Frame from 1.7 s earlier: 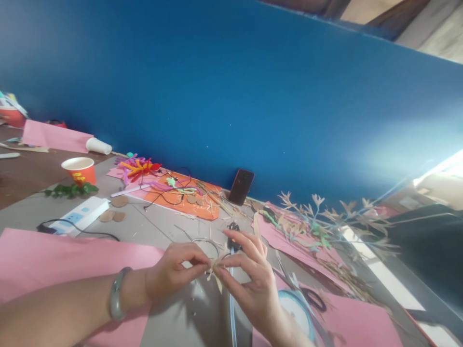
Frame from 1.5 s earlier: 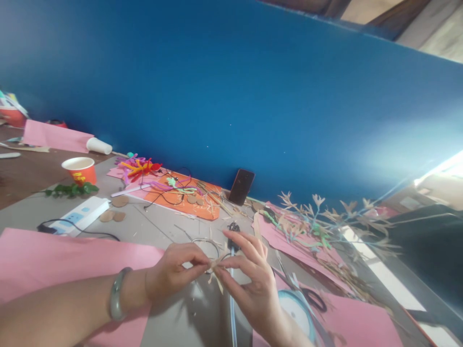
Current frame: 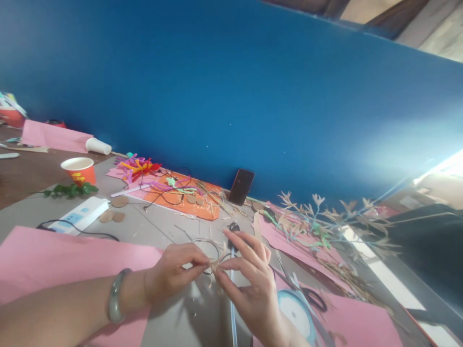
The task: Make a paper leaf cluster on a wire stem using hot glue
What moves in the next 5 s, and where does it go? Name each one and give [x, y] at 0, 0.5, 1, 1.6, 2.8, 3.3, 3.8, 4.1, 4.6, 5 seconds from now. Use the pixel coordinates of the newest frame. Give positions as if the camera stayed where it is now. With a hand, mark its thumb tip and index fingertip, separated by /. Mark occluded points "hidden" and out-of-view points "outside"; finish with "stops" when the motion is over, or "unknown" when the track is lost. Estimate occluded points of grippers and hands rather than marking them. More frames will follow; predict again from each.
tan paper leaf cluster on wire stem: [214, 267] [214, 267] [213, 270] [215, 259] [213, 268] [207, 237] [200, 222] [205, 230] [207, 237] [209, 238]
left hand: [206, 265]/[209, 269] [207, 267]/[211, 270] [208, 267]/[210, 273] [211, 263]/[207, 269] [212, 268]/[208, 272] [210, 248]/[204, 252] [202, 233]/[196, 234] [206, 240]/[200, 243] [209, 244]/[203, 249] [208, 248]/[203, 249]
right hand: [222, 264]/[218, 267] [224, 264]/[216, 269] [220, 265]/[214, 269] [224, 268]/[232, 251] [220, 261]/[218, 266] [249, 248]/[246, 244] [242, 248]/[232, 261] [220, 247]/[223, 247] [205, 257]/[201, 248] [215, 248]/[213, 254]

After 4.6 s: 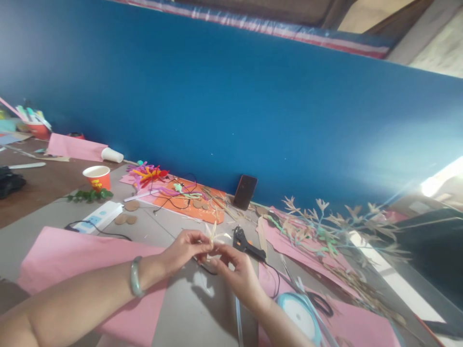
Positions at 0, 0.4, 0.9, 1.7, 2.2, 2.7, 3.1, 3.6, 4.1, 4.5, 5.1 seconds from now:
tan paper leaf cluster on wire stem: [213, 238] [215, 239] [204, 217] [203, 217] [213, 239] [215, 240] [216, 238] [216, 237] [220, 235] [215, 244] [218, 248]
left hand: [215, 245]/[210, 250] [215, 249]/[209, 250] [205, 228]/[203, 229] [204, 227]/[204, 229] [215, 249]/[211, 252] [216, 253]/[214, 256] [213, 247]/[214, 250] [213, 247]/[210, 251] [213, 243]/[212, 244] [215, 249]/[215, 255] [217, 252]/[213, 261]
right hand: [211, 257]/[207, 249] [220, 248]/[219, 254] [240, 236]/[239, 241] [231, 242]/[232, 235] [212, 255]/[207, 256] [213, 253]/[209, 259] [215, 251]/[213, 261] [216, 250]/[215, 259] [219, 248]/[218, 253] [214, 254]/[213, 261] [214, 256]/[212, 261]

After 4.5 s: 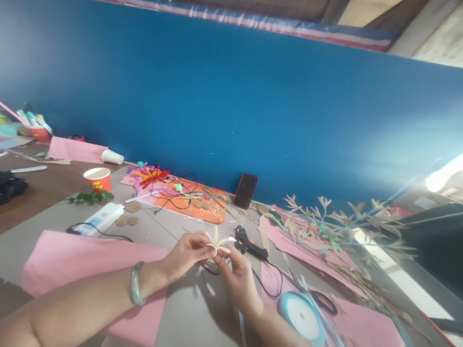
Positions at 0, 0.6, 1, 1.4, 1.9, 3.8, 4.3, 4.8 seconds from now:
tan paper leaf cluster on wire stem: [216, 244] [219, 248] [220, 249] [218, 243] [210, 232] [211, 227] [202, 221] [191, 214]
left hand: [216, 249]/[217, 255] [218, 252]/[215, 261] [218, 252]/[213, 262] [212, 246]/[211, 250] [207, 234]/[205, 235] [210, 238]/[210, 235] [202, 230]/[202, 231] [193, 222]/[190, 224]

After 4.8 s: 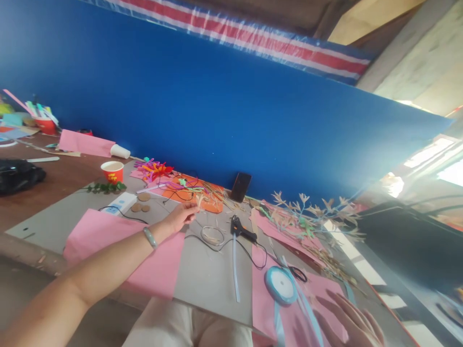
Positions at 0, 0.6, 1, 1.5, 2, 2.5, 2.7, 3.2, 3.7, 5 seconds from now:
tan paper leaf cluster on wire stem: [198, 202] [197, 201] [198, 203] [198, 204] [197, 205] [198, 203] [199, 205] [202, 209] [202, 204] [208, 209]
light blue ribbon strip: [307, 311] [307, 311] [307, 311] [307, 311] [307, 311] [316, 337] [320, 334] [326, 336] [266, 322] [226, 276]
left hand: [201, 209]/[197, 211] [199, 209]/[196, 210] [200, 211]/[197, 211] [200, 212]/[197, 212] [200, 213]/[196, 213] [201, 212]/[196, 213] [201, 213]/[197, 214] [204, 216]/[201, 218] [204, 211]/[201, 214] [206, 216]/[202, 223]
right hand: [312, 312]/[309, 297] [265, 293]/[259, 286] [269, 271]/[263, 269] [296, 281]/[291, 274] [314, 299]/[313, 299] [300, 283]/[302, 289] [302, 268]/[307, 278] [313, 264]/[314, 271] [227, 228]/[230, 237] [218, 219]/[219, 229]

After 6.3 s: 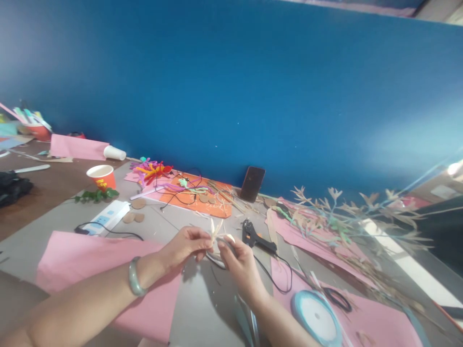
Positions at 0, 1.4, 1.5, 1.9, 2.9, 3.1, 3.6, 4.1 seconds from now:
tan paper leaf cluster on wire stem: [216, 232] [219, 237] [219, 237] [216, 234] [221, 239] stops
light blue ribbon strip: [241, 313] [241, 313] [241, 313] [238, 310] [236, 307] [236, 306] [235, 303] [235, 300]
right hand: [219, 241]/[217, 251] [216, 242]/[212, 251] [215, 241]/[212, 249] [213, 243]/[212, 243] [216, 239]/[220, 244] stops

